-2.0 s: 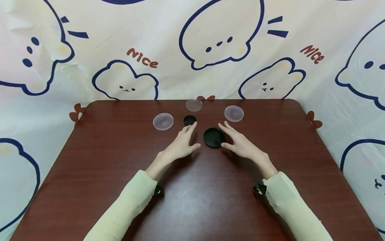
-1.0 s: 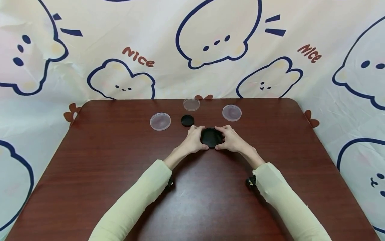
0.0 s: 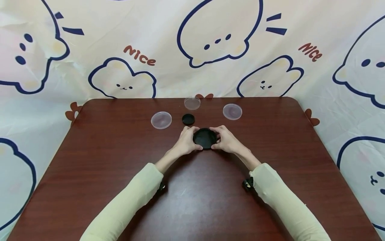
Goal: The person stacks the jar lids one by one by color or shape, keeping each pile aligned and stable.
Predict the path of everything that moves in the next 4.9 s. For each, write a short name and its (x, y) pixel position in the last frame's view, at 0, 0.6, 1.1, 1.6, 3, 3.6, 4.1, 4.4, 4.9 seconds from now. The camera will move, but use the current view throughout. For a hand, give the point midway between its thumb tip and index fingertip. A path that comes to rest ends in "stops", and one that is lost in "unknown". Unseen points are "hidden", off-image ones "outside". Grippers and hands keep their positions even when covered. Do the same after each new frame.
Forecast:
large black lid: (205, 139) (195, 145) (190, 149) stops
left hand: (197, 138) (188, 145) (182, 149) (180, 149) (179, 129) (183, 119) stops
right hand: (207, 138) (198, 144) (193, 147) (191, 148) (192, 131) (189, 119) stops

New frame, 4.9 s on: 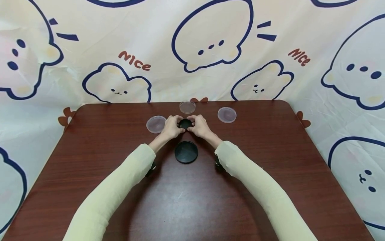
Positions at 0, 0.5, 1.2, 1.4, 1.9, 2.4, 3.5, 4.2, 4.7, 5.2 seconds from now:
small black lid: (185, 124) (185, 127) (183, 131) (183, 133) (185, 139) (187, 147) (185, 151) stops
left hand: (180, 124) (180, 127) (178, 132) (178, 134) (179, 140) (180, 148) (179, 152) (179, 152) (179, 150) (179, 148)
right hand: (183, 123) (184, 126) (183, 131) (182, 132) (183, 139) (185, 147) (184, 150) (184, 149) (184, 149) (184, 145)

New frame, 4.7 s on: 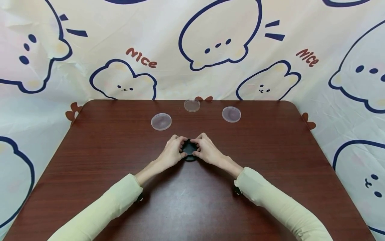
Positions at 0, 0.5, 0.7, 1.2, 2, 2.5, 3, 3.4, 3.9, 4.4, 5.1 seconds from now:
large translucent lid: (161, 122) (161, 122) (161, 122) (161, 122) (161, 122) (160, 122) (159, 122) (163, 123) (168, 124) (176, 125) (186, 129)
left hand: (183, 147) (183, 145) (182, 145) (170, 137) (150, 125) (151, 121) (152, 122) (156, 125) (160, 126) (168, 127) (179, 129)
right hand: (188, 147) (189, 143) (190, 140) (183, 130) (168, 124) (161, 121) (161, 122) (164, 123) (168, 124) (176, 125) (188, 128)

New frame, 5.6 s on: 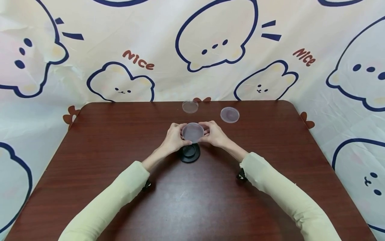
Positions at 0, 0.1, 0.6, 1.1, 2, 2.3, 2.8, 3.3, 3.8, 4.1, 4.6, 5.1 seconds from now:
large translucent lid: (193, 133) (195, 133) (207, 135) (217, 141) (227, 144) stops
left hand: (186, 133) (188, 134) (200, 135) (210, 141) (219, 145) (218, 146) (218, 146) (218, 142) (215, 129) (217, 120) (223, 114) (223, 116)
right hand: (195, 132) (197, 132) (210, 135) (220, 141) (229, 144) (228, 145) (228, 145) (228, 139) (234, 124) (235, 118) (231, 115) (230, 116)

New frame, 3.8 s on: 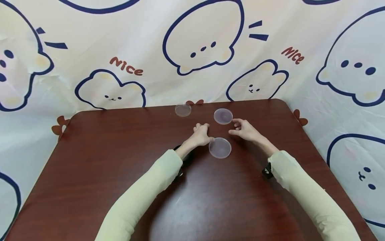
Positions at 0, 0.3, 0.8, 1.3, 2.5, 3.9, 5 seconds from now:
medium translucent lid: (223, 116) (223, 116) (224, 116) (223, 116) (220, 126) (222, 146) (221, 147)
left hand: (209, 132) (210, 122) (216, 116) (216, 118) (214, 128) (214, 148) (213, 145)
right hand: (227, 126) (228, 119) (224, 116) (223, 117) (221, 127) (222, 146) (222, 146)

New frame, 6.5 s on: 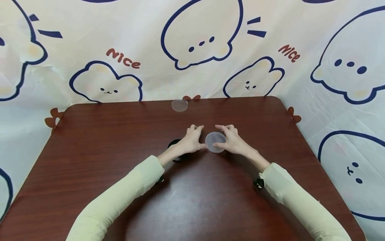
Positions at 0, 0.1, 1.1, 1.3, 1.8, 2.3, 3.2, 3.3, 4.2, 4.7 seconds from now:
small clear lid: (180, 105) (180, 105) (180, 105) (180, 105) (180, 105) (179, 106) (181, 109) (181, 110) (185, 116) (188, 119)
left hand: (202, 135) (198, 132) (171, 113) (172, 110) (171, 106) (174, 106) (175, 110) (175, 111) (179, 117) (182, 120)
right hand: (211, 136) (208, 133) (189, 115) (186, 113) (182, 106) (179, 106) (181, 110) (181, 110) (185, 115) (188, 118)

